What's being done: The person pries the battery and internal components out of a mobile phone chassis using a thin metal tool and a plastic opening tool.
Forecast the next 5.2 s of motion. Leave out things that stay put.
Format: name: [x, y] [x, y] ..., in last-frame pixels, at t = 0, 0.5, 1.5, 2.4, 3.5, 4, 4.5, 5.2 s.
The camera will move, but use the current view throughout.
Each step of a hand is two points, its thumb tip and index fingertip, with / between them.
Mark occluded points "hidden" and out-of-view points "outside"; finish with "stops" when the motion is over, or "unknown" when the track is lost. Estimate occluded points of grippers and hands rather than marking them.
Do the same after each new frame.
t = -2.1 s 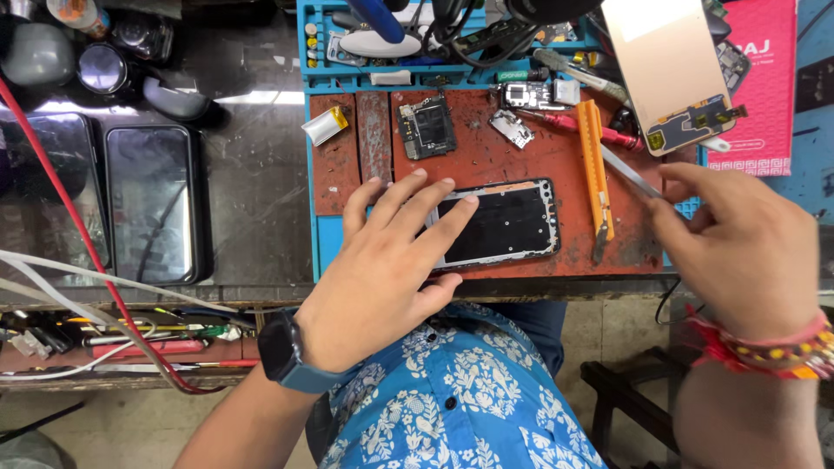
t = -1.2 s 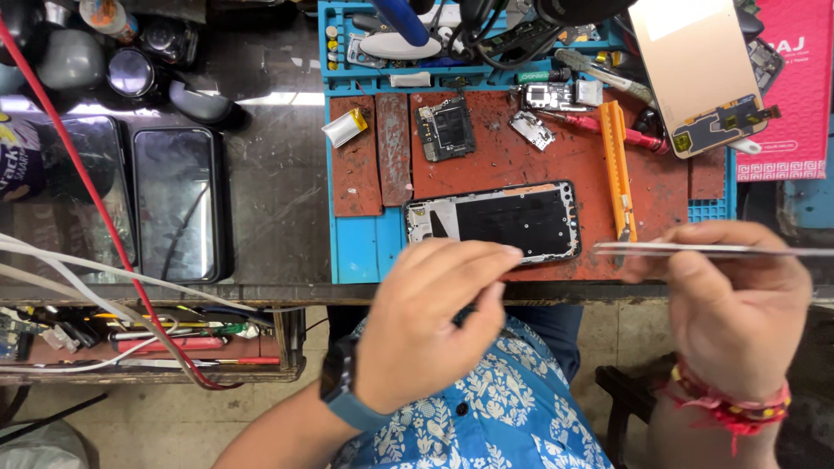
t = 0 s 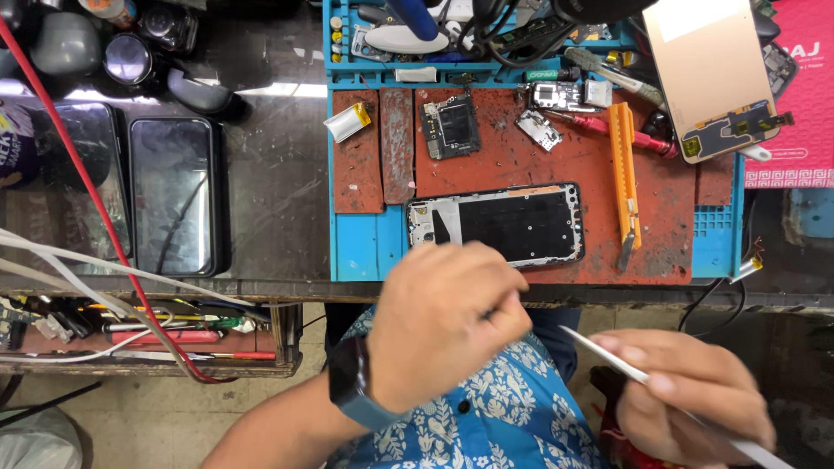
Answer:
metal tweezers: [678, 397] [670, 304] [610, 272] [639, 256] [621, 220] [656, 254] [610, 268] [612, 274]
left hand: [512, 301]/[509, 293] [538, 301]/[535, 262] [523, 293]/[543, 240] stops
right hand: [626, 381]/[661, 370] [619, 259]/[665, 273] [578, 217]/[596, 244] [596, 211]/[616, 231] [586, 176]/[604, 180] [607, 214]/[627, 214] [580, 218]/[599, 238] [578, 216]/[600, 243]

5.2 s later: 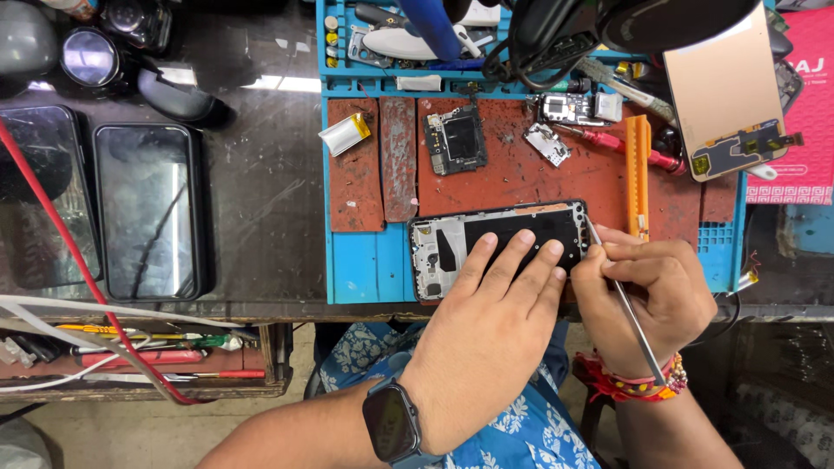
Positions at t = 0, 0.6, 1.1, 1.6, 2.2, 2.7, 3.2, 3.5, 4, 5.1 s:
metal tweezers: [625, 302] [621, 289] [636, 293] [662, 291] [608, 246] [636, 270] [798, 366] [725, 357] [694, 281] [707, 255]
open phone chassis: [499, 249] [501, 249] [500, 249] [499, 250] [499, 250] [499, 250] [500, 251] [499, 254] [491, 263] [490, 264]
left hand: [533, 325]/[553, 268] [534, 326]/[557, 268] [530, 325]/[554, 267] [530, 328]/[555, 268] [531, 324]/[556, 266] [530, 325]/[555, 267] [527, 326]/[554, 267] [545, 346]/[570, 275] [423, 323]/[396, 219] [420, 311]/[426, 250]
right hand: [591, 239]/[615, 269] [588, 236]/[604, 250] [594, 231]/[614, 259] [618, 229]/[642, 246] [589, 208]/[600, 210] [608, 216]/[626, 217] [791, 317]/[705, 347] [677, 335]/[680, 351] [648, 283]/[671, 283] [634, 232]/[663, 244]

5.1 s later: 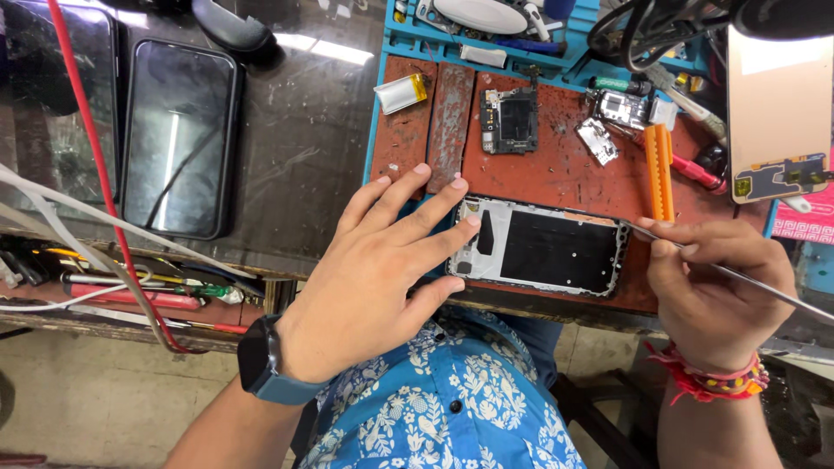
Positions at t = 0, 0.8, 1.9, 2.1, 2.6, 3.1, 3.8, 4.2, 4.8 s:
metal tweezers: [738, 275] [725, 293] [710, 291] [716, 296] [707, 306] [711, 297] [680, 301] [648, 272] [787, 314]
left hand: [453, 285]/[470, 226] [553, 335]/[579, 285] [556, 337]/[579, 292] stops
right hand: [667, 244]/[695, 258] [660, 250]/[688, 263] [646, 250]/[665, 264] [650, 249]/[671, 264] [648, 252]/[672, 274] [650, 253]/[669, 270] [647, 253]/[664, 217] [645, 259]/[642, 241] [696, 261]/[709, 259]

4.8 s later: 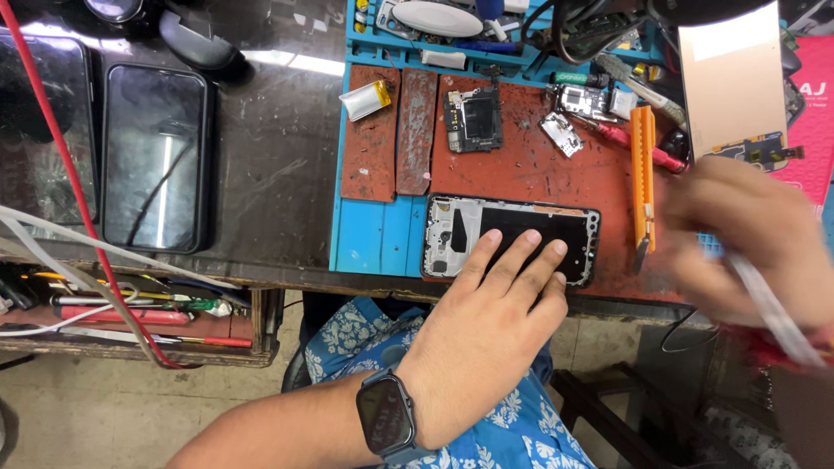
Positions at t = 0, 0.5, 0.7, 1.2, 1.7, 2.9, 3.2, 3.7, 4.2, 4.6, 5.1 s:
metal tweezers: [756, 287] [694, 275] [686, 273] [671, 261] [682, 260] [664, 255] [661, 249] [668, 241] [638, 222] stops
orange utility knife: [644, 184] [644, 184] [644, 184] [644, 184] [663, 175] stops
right hand: [666, 241]/[679, 238] [620, 246]/[647, 248] [618, 241]/[646, 250] [609, 238]/[637, 244] [616, 233]/[649, 244] [598, 227]/[626, 232] [594, 224]/[622, 228] [623, 200]/[620, 200] [598, 216]/[605, 204] [602, 219]/[611, 203] [603, 214]/[603, 195]

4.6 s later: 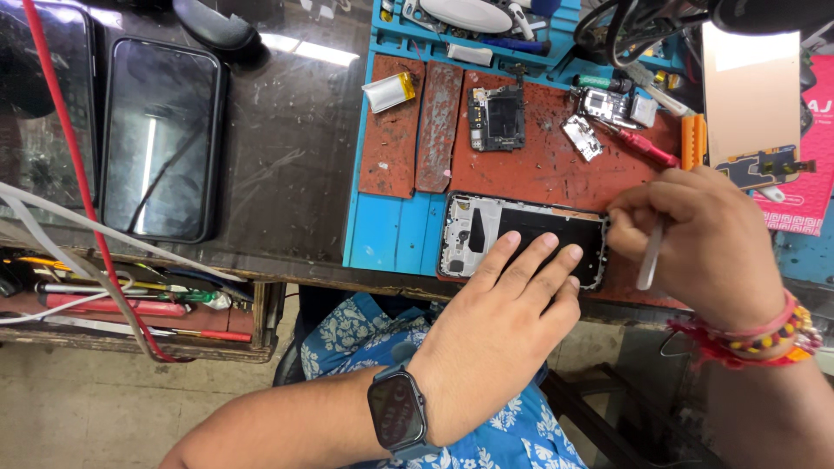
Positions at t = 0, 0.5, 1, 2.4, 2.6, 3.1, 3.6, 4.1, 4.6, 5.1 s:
metal tweezers: [658, 232] [655, 233] [629, 227] [731, 236] [670, 270] [641, 264] [632, 257] [620, 247] [651, 247] [634, 248]
right hand: [613, 226]/[623, 211] [615, 221]/[617, 203] [606, 222]/[608, 213] [761, 231]/[721, 246] [608, 254]/[631, 251] [583, 245]/[620, 247] [578, 239]/[608, 244] [559, 227]/[584, 228] [595, 224]/[623, 232] [585, 222]/[613, 236]

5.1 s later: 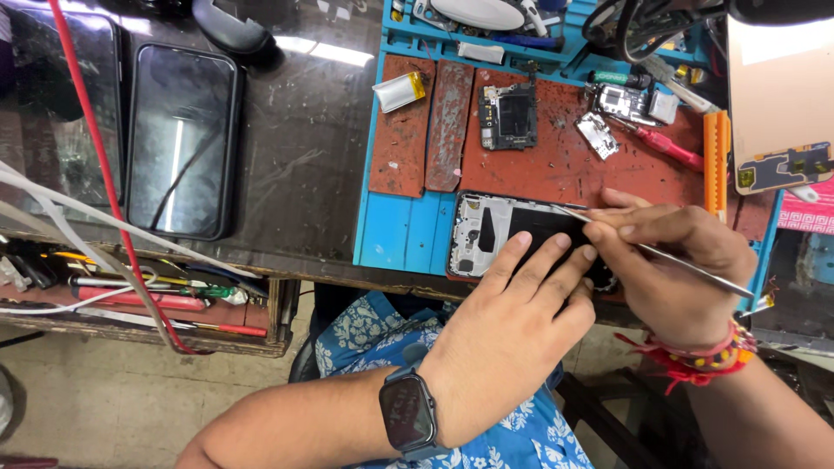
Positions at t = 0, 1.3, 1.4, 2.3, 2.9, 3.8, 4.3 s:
metal tweezers: [654, 251] [643, 270] [649, 270] [646, 264] [628, 258] [620, 259] [597, 246]
left hand: [560, 331]/[575, 293] [561, 336]/[579, 295] [562, 336]/[577, 298] [560, 335]/[578, 297] [566, 333]/[583, 295] [561, 337]/[575, 305] [553, 335]/[561, 318]
right hand: [603, 224]/[632, 238] [585, 238]/[611, 248] [598, 240]/[624, 253] [586, 232]/[611, 247] [572, 228]/[600, 242] [575, 229]/[598, 241] [543, 224]/[563, 228]

